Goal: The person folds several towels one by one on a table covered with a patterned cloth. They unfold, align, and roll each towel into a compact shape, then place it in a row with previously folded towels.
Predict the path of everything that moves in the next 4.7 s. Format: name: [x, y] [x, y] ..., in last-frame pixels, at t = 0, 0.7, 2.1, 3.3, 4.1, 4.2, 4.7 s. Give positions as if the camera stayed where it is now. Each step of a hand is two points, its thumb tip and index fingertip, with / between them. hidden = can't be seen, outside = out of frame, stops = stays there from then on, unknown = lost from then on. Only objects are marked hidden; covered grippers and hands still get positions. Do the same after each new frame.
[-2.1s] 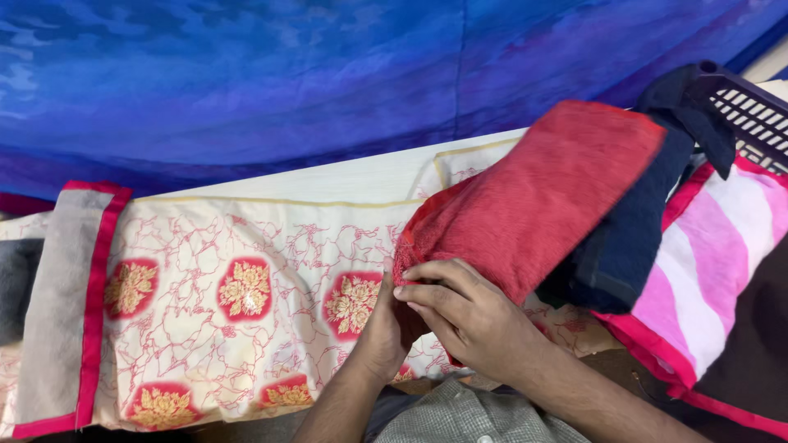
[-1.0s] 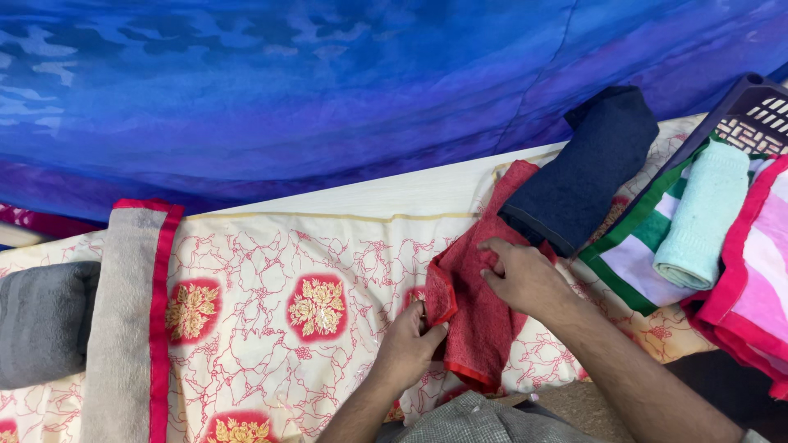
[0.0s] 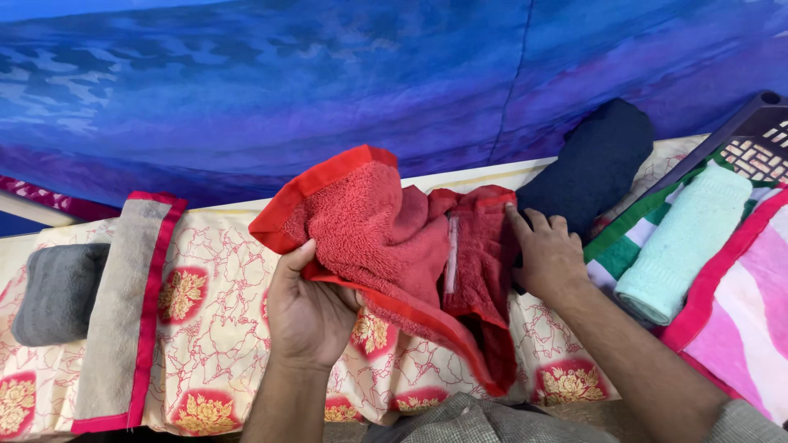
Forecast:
red towel with blue lining panel: [400, 252] [406, 277] [398, 303] [438, 314] [413, 363] [413, 360] [439, 339]
navy blue towel: [589, 170] [569, 198] [733, 236] stops
left hand: [304, 239]/[338, 236] [306, 254]/[334, 250] [264, 316]/[293, 301] [226, 402]/[242, 380] [391, 371]/[371, 326] [408, 374]/[386, 317] [375, 334]/[373, 331]
right hand: [519, 270]/[511, 205] [612, 239]/[618, 226] [450, 335]/[480, 266] [619, 261]/[588, 243] [518, 300]/[520, 280] [517, 300]/[515, 280] [580, 270]/[557, 256]

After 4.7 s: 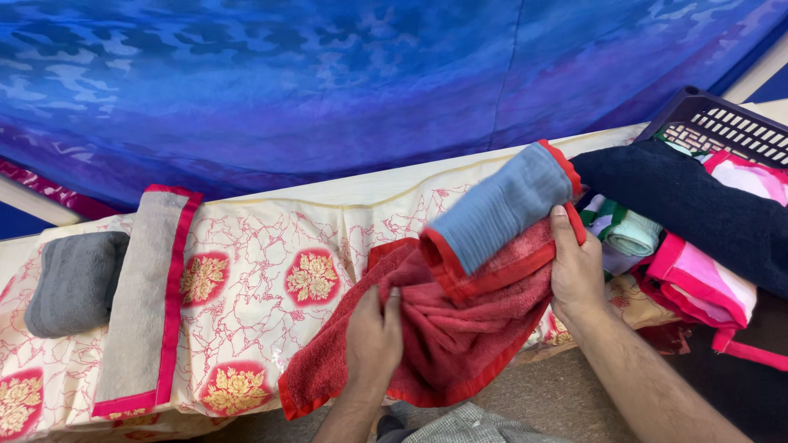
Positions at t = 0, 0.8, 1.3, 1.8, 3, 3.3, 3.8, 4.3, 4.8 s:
red towel with blue lining panel: [449, 289] [427, 306] [414, 317] [426, 325] [401, 276] [378, 224] [382, 250] [407, 245] [423, 284]
left hand: [390, 294]/[386, 296] [384, 299]/[406, 289] [372, 290]/[394, 268] [389, 275]/[421, 266] [253, 255]/[304, 244] [252, 251]/[305, 233] [337, 270]/[360, 260] [362, 298]/[361, 307] [353, 241]/[374, 245]
right hand: [560, 211]/[540, 207] [525, 268]/[492, 255] [502, 292]/[474, 265] [465, 300]/[434, 325] [457, 166]/[474, 172] [399, 181]/[412, 179] [406, 319]/[389, 256] [473, 222]/[428, 229] [491, 284]/[453, 311]

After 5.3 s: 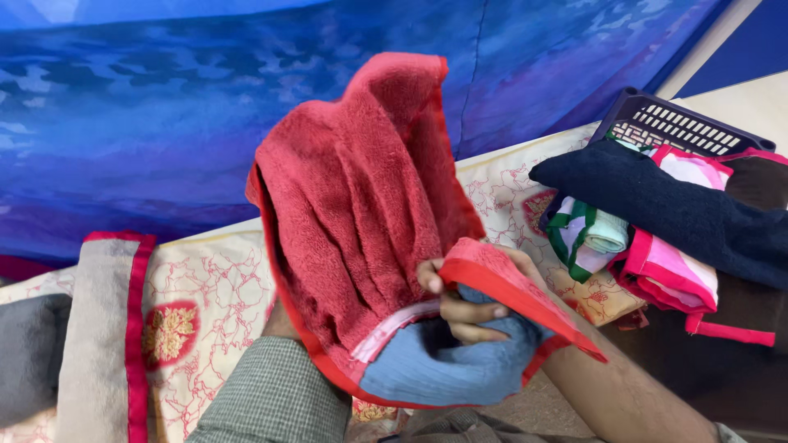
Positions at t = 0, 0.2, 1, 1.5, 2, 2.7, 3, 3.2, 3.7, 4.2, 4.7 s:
red towel with blue lining panel: [382, 246] [376, 261] [409, 295] [420, 297] [434, 334] [435, 341] [421, 321] [423, 318] [422, 312] stops
left hand: [368, 211]/[387, 215] [370, 210]/[389, 213] [352, 354]/[381, 353] [341, 345]/[360, 333] outside/[473, 439] outside outside outside outside outside outside
right hand: [541, 286]/[442, 292] [470, 265]/[425, 265] [521, 314]/[494, 278] [576, 356]/[554, 332] [582, 442]/outside outside [557, 431]/[548, 423] [550, 424]/[542, 416] [542, 418]/[529, 403] [554, 441]/[530, 421] [541, 420]/[527, 411]

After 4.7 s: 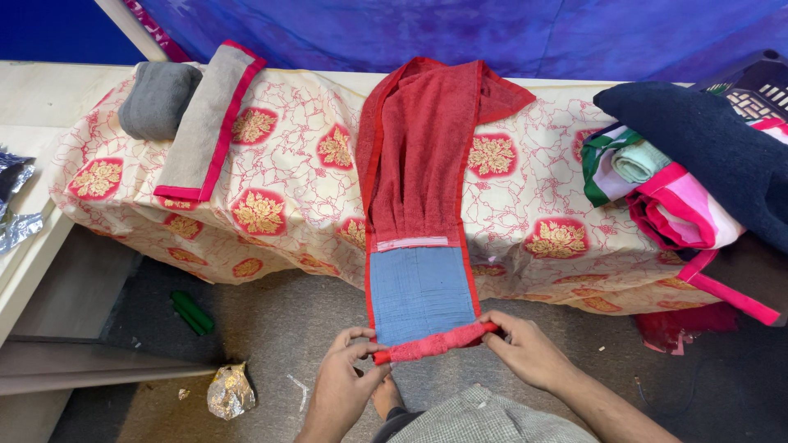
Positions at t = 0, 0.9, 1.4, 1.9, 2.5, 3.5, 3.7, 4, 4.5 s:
red towel with blue lining panel: [421, 197] [423, 191] [425, 186] stops
left hand: [387, 368]/[386, 346] [379, 323]/[363, 302] [391, 343]/[387, 317] [388, 324]/[380, 312] [377, 299]/[367, 286] [383, 300]/[374, 291] [380, 284]/[374, 288] [375, 273]/[374, 262] [381, 296]/[371, 267]
right hand: [487, 338]/[480, 331] [482, 343]/[468, 304] [483, 331]/[477, 310] [482, 307]/[482, 288] [480, 292]/[480, 286] [480, 299]/[483, 289] [474, 285]/[481, 260] [462, 290]/[467, 271] [464, 294]/[465, 271]

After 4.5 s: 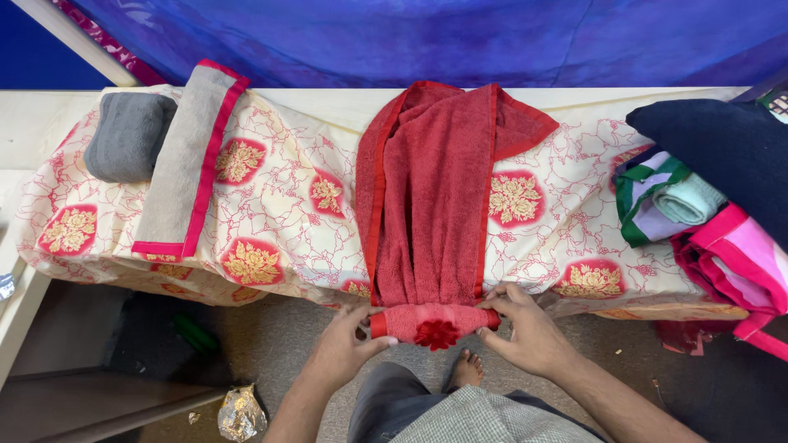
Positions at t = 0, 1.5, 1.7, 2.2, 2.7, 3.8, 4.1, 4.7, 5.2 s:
red towel with blue lining panel: [435, 207] [427, 206] [425, 200] [426, 184] [424, 196] [428, 192] [430, 190] [426, 181] [426, 184]
left hand: [393, 343]/[379, 306] [377, 280]/[356, 287] [389, 290]/[364, 266] [388, 277]/[379, 243] [357, 231]/[341, 226] [349, 183]/[376, 175] [363, 176]/[365, 153] [377, 124]/[354, 110] [385, 118]/[390, 105]
right hand: [482, 334]/[481, 306] [442, 326]/[446, 280] [446, 321]/[448, 277] [442, 278]/[431, 247] [436, 301]/[423, 262] [434, 289]/[430, 254] [433, 286]/[431, 253] [433, 287]/[424, 256] [431, 286]/[423, 254]

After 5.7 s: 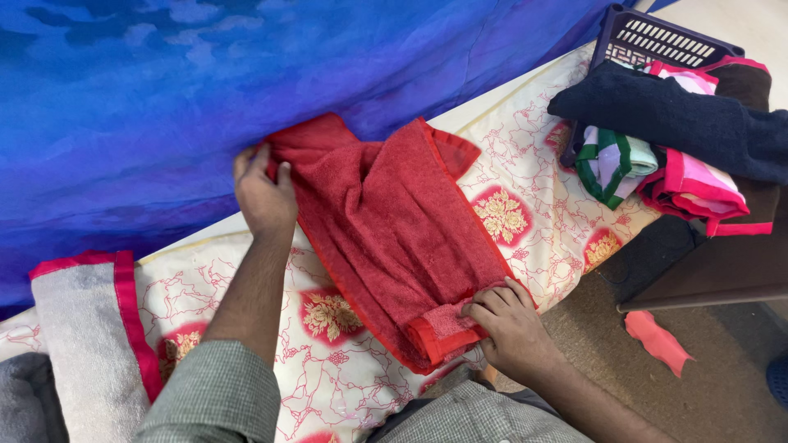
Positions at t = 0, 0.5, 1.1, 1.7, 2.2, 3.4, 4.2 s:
red towel with blue lining panel: [396, 234] [391, 246] [405, 261] [414, 254] [410, 262] [393, 241] [418, 266]
left hand: [287, 168]/[268, 149] [301, 228]/[250, 200] [482, 386]/[431, 339] [441, 364]/[406, 360] [443, 359]/[411, 354] [430, 350]/[388, 301] [447, 392]/[411, 351]
right hand: [490, 337]/[465, 312] [491, 330]/[468, 303] [510, 350]/[482, 339] [514, 329]/[478, 319] [515, 339]/[471, 313] [471, 293]/[438, 265] [496, 332]/[467, 299]

